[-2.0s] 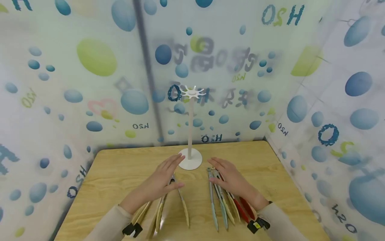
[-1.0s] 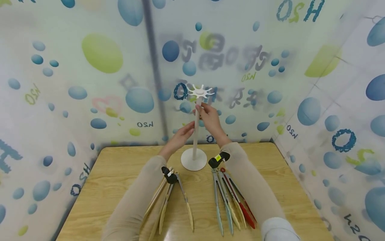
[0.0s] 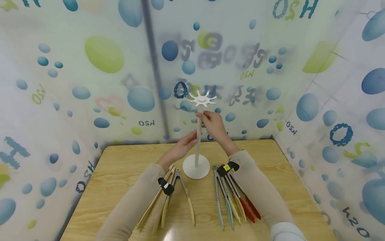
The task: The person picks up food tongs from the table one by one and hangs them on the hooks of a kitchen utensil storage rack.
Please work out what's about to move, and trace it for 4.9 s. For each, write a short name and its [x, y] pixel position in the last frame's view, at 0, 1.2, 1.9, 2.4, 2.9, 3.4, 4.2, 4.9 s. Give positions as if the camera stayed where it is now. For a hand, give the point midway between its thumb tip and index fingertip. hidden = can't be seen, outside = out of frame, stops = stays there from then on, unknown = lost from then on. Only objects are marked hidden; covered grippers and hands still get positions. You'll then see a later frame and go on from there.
white utensil rack with hooks: [199, 139] [204, 151] stops
beige plastic tongs: [153, 201] [153, 201] [153, 201] [156, 193] [155, 193] [152, 184] [157, 158] [164, 147]
left hand: [195, 134] [199, 149] [159, 174] [156, 179] [155, 178] [151, 169] [155, 144] [156, 132]
right hand: [193, 115] [197, 130] [200, 120] stops

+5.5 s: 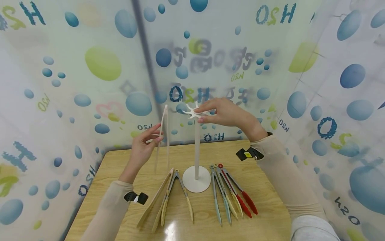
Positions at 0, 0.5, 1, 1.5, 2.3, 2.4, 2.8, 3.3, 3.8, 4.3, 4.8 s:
beige plastic tongs: [163, 137] [169, 137] [172, 135] [174, 136] [177, 135] [177, 135] [181, 136] [185, 137] [189, 137] stops
left hand: [158, 130] [164, 129] [168, 129] [170, 129] [173, 130] [173, 131] [177, 132] [180, 134] [183, 139] [183, 139] [182, 146]

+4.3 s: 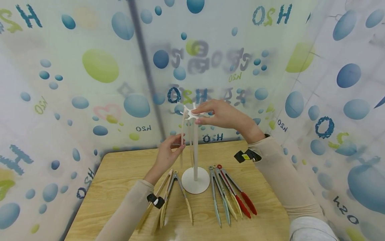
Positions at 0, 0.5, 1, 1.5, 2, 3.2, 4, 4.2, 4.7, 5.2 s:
beige plastic tongs: [161, 195] [161, 195] [161, 195] [161, 195] [158, 198] [151, 187] [156, 162] [157, 158] [163, 149] [169, 144]
left hand: [181, 140] [180, 147] [169, 164] [159, 180] [159, 183] [152, 166] [155, 146] [157, 142] [162, 136] [165, 131]

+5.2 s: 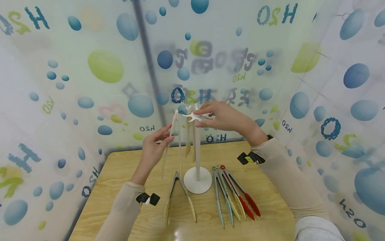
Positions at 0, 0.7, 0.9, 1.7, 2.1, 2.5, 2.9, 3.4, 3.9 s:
beige plastic tongs: [173, 144] [177, 142] [178, 142] [182, 142] [186, 142] [188, 142] [188, 142] [185, 139] [185, 139]
left hand: [169, 131] [173, 129] [174, 129] [177, 129] [179, 130] [181, 132] [182, 135] [174, 140] [168, 163]

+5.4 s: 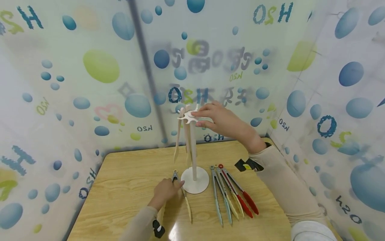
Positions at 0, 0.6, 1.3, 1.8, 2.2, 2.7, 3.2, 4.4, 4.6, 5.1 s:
steel tongs with yellow tips: [176, 197] [176, 197] [175, 197] [170, 190] [165, 173] [165, 159] [167, 153] [172, 154] [173, 153] [176, 152]
left hand: [175, 186] [177, 191] [176, 188] [169, 178] [162, 163] [162, 151] [164, 147] [171, 149] [173, 150] [175, 149]

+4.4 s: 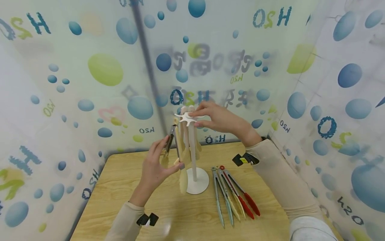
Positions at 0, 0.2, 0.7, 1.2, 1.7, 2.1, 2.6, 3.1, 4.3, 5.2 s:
steel tongs with yellow tips: [173, 153] [175, 153] [177, 152] [182, 150] [183, 149] [183, 149] [182, 148] [182, 148] [184, 148] [187, 149]
left hand: [173, 150] [175, 150] [176, 150] [179, 148] [180, 147] [180, 146] [179, 147] [180, 147] [179, 146] [190, 120]
right hand: [189, 121] [189, 121] [189, 121] [189, 120] [189, 120] [197, 115] [221, 142] [229, 179] [232, 178] [232, 177]

